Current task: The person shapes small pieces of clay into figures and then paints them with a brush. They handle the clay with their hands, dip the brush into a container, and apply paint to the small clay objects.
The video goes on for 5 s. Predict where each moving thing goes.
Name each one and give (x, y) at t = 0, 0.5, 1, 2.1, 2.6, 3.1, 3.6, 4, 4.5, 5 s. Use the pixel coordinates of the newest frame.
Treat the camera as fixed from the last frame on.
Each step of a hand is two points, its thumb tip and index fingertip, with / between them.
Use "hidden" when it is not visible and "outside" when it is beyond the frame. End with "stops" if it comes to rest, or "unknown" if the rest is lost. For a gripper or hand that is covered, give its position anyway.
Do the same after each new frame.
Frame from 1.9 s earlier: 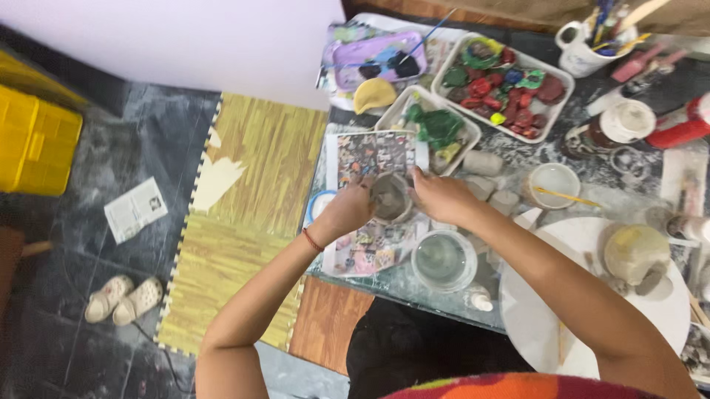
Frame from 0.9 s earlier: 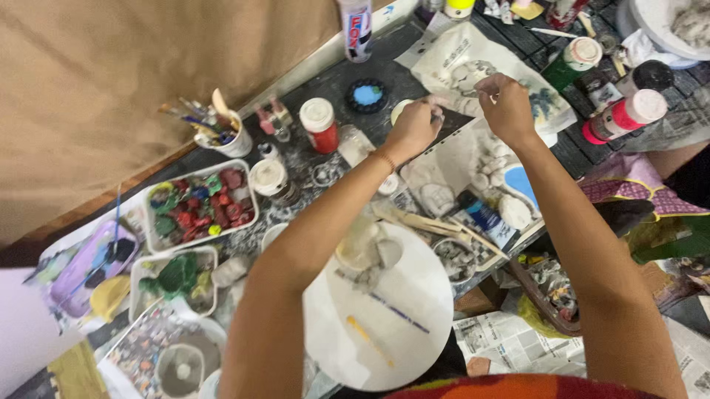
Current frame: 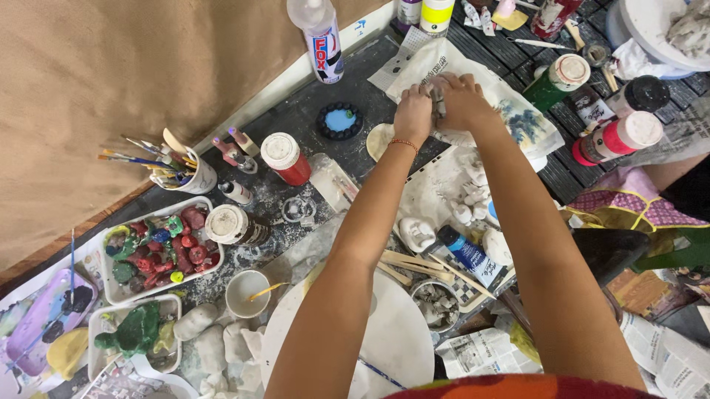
flat heart-shaped gray clay piece: hidden hidden (407, 113) outside outside outside outside outside outside outside
round gray clay disc: hidden hidden hidden outside outside outside outside (360, 394) stops
small oval gray clay piece: hidden hidden hidden hidden hidden (264, 393) (276, 379) stops
left hand: (423, 109)/(425, 91) (419, 111)/(420, 106) (411, 119)/(408, 110) outside outside outside outside/(281, 387) outside/(277, 394) outside outside
right hand: (438, 125)/(432, 80) (436, 120)/(434, 89) (458, 93)/(470, 78) outside outside/(279, 394) outside/(301, 390) outside outside outside outside

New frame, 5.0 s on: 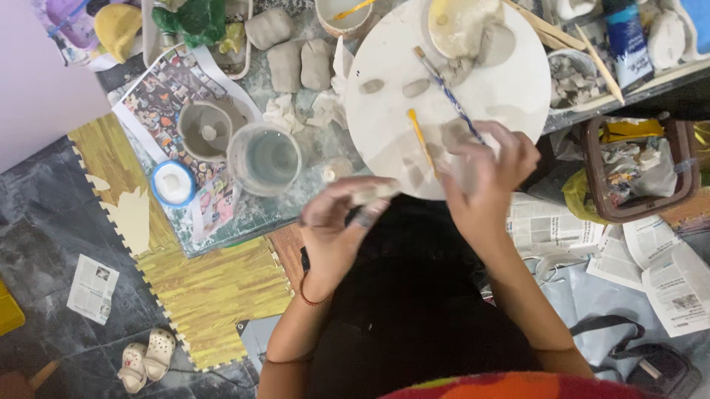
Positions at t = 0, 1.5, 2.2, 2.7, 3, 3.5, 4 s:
yellow plastic sculpting tool: (424, 143) (308, 143) (544, 374) (536, 360) (530, 354) (551, 327) (542, 354)
flat heart-shaped gray clay piece: (375, 193) (325, 266) outside (428, 398) outside outside outside
left hand: (382, 206)/(377, 185) (334, 274)/(322, 260) outside outside/(435, 395) outside outside outside
right hand: (439, 167)/(455, 149) (289, 178)/(291, 167) outside outside/(548, 384) outside/(540, 371) (562, 364)/(558, 344) (559, 398)/(553, 376)

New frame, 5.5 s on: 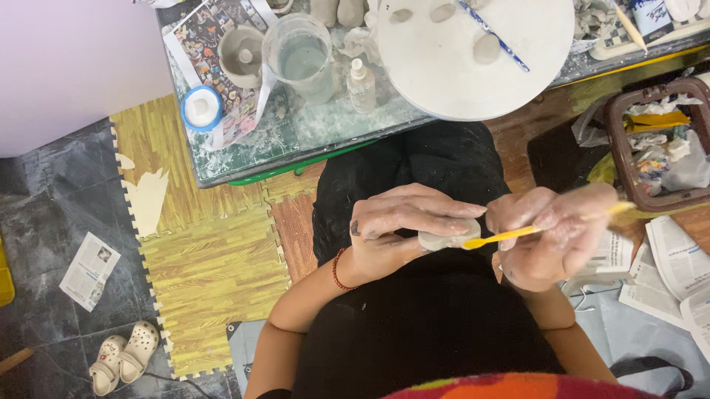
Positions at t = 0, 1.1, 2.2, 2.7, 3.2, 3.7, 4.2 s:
yellow plastic sculpting tool: (549, 225) (563, 214) (499, 220) (484, 228) (483, 241) (477, 222) (501, 244)
flat heart-shaped gray clay piece: (449, 234) (442, 230) (433, 180) (433, 181) (431, 183) (431, 181) (436, 186)
left hand: (452, 251)/(459, 228) (447, 240)/(449, 224) (438, 190)/(443, 168) (433, 191)/(444, 164) (428, 188)/(438, 161) (433, 190)/(442, 167) (436, 196)/(440, 172)
right hand: (558, 227)/(559, 213) (592, 214)/(571, 207) (476, 227)/(487, 214) (473, 236)/(487, 234) (492, 252)/(519, 254) (461, 229)/(477, 220) (516, 251)/(534, 248)

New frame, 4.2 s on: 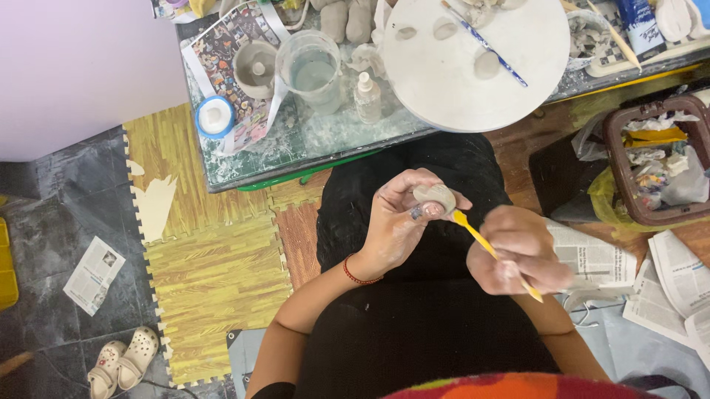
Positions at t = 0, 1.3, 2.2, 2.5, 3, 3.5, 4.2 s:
yellow plastic sculpting tool: (497, 256) (535, 209) (537, 198) (523, 202) (516, 213) (531, 204) (529, 218)
left hand: (434, 208)/(438, 185) (456, 212)/(452, 191) (449, 210)/(447, 192) (450, 208)/(448, 188) stops
right hand: (511, 264)/(530, 262) (556, 204)/(553, 194) (555, 195)/(548, 191) (540, 201)/(539, 192) (527, 221)/(532, 203) (543, 206)/(541, 195) (540, 224)/(548, 210)

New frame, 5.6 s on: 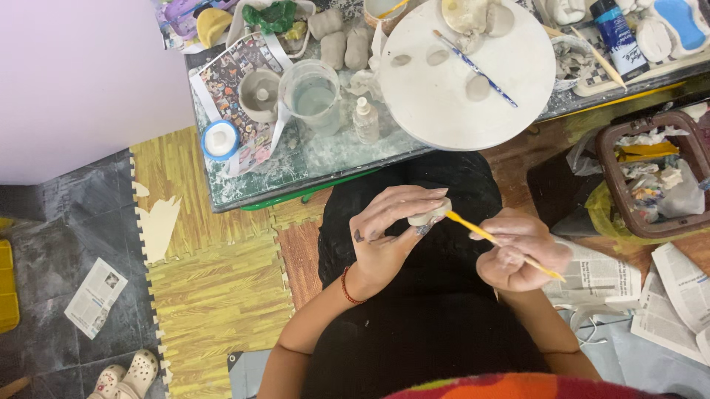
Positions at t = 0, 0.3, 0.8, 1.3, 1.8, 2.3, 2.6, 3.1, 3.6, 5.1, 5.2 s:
yellow plastic sculpting tool: (505, 246) (496, 253) (505, 252) (512, 244) (519, 245) (515, 257) (512, 251) (526, 240) (494, 272) (519, 263) (525, 274)
flat heart-shaped gray clay piece: (430, 213) (430, 213) (430, 214) (431, 216) (432, 221) stops
left hand: (440, 223)/(436, 202) (438, 223)/(436, 204) (438, 223)/(434, 203) (438, 226)/(439, 206) (438, 229)/(438, 211) (436, 232)/(436, 216) (438, 235)/(437, 218) (436, 236)/(438, 220) (440, 232)/(442, 214) (434, 234)/(434, 217) (436, 233)/(436, 214)
right hand: (502, 250)/(512, 239) (493, 252)/(507, 245) (500, 255)/(512, 242) (498, 240)/(504, 232) (511, 236)/(516, 232) (504, 248)/(496, 239) (513, 252)/(524, 239) (536, 239)/(536, 221) (489, 257)/(494, 260) (509, 261)/(518, 258) (505, 260)/(512, 254)

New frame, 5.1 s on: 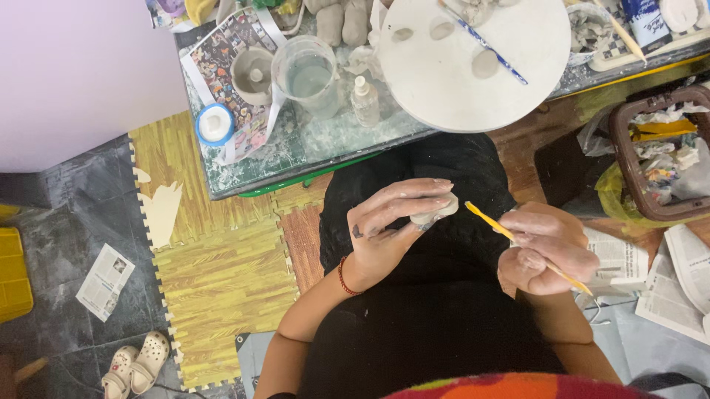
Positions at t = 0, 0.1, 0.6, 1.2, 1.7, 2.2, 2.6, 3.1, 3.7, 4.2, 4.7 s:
yellow plastic sculpting tool: (528, 248) (534, 259) (496, 252) (533, 244) (492, 250) (518, 244) (561, 231) (556, 234) (552, 247) (552, 265) (549, 270)
flat heart-shaped gray clay piece: (435, 209) (435, 210) (437, 206) (435, 209) (435, 203) (435, 209) (432, 209) (443, 224) (448, 234) stops
left hand: (440, 219)/(440, 202) (442, 218)/(442, 199) (443, 213)/(444, 196) (441, 218)/(442, 198) (439, 215)/(443, 192) (442, 219)/(443, 199) (440, 221)/(442, 196) (446, 233)/(455, 212) (446, 246)/(455, 220) stops
right hand: (517, 245)/(527, 242) (513, 245)/(521, 238) (486, 245)/(492, 239) (511, 236)/(528, 229) (481, 228)/(492, 238) (506, 236)/(497, 235) (552, 237)/(570, 220) (575, 239)/(564, 214) (528, 247)/(541, 234) (538, 271)/(539, 257) (556, 273)/(560, 257)

